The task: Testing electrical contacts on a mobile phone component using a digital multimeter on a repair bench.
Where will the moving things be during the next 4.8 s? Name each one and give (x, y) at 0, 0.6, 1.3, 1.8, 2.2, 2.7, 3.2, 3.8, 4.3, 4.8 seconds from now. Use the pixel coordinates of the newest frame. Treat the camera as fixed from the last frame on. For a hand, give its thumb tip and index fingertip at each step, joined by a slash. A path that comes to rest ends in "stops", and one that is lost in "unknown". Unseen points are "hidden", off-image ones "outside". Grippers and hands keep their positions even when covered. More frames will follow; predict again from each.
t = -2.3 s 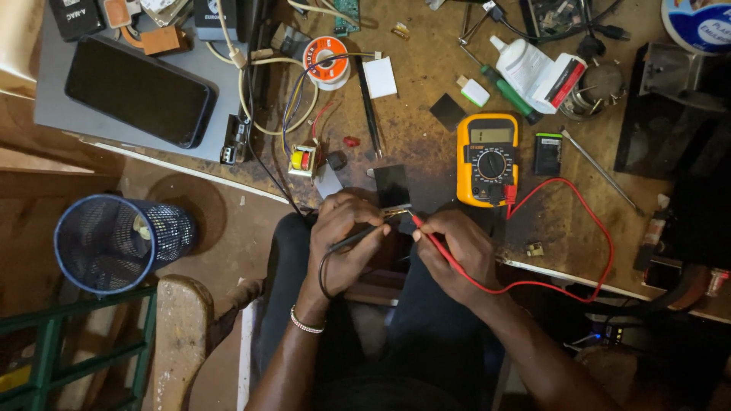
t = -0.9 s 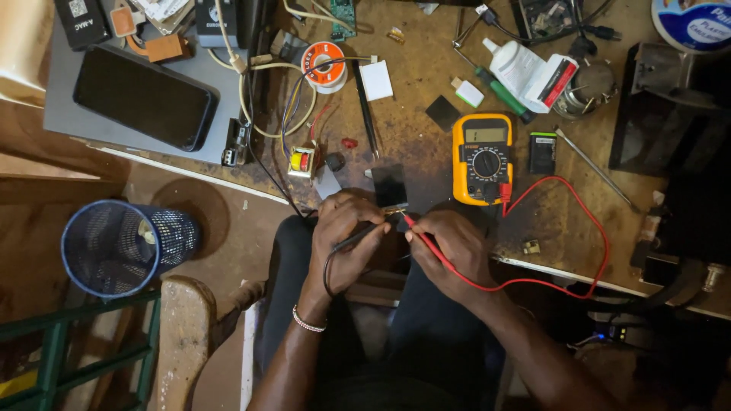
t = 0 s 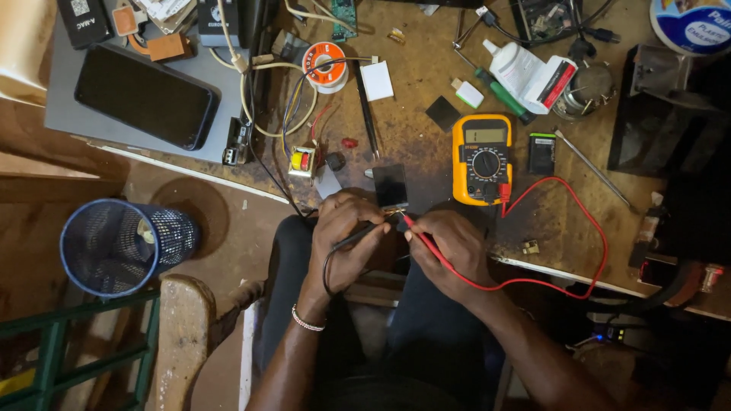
black multimeter probe: (354, 236) (354, 237) (354, 238) (354, 238) (354, 238) (354, 239) (354, 239) (351, 241) (339, 240) (343, 240)
left hand: (389, 224)/(384, 222) (389, 224)/(386, 223) (391, 223)/(386, 223) (391, 222)/(386, 222) (390, 223)/(386, 223) (391, 225)/(386, 223) (390, 226)/(385, 223) (390, 226)/(382, 223) (373, 228)/(367, 223) (377, 227)/(371, 223)
right hand: (411, 234)/(410, 223) (410, 233)/(410, 226) (410, 234)/(409, 225) (409, 232)/(411, 224) (408, 233)/(411, 225) (408, 231)/(411, 225) (407, 231)/(412, 227) (413, 232)/(419, 226) (424, 227)/(433, 223) (415, 226)/(422, 219)

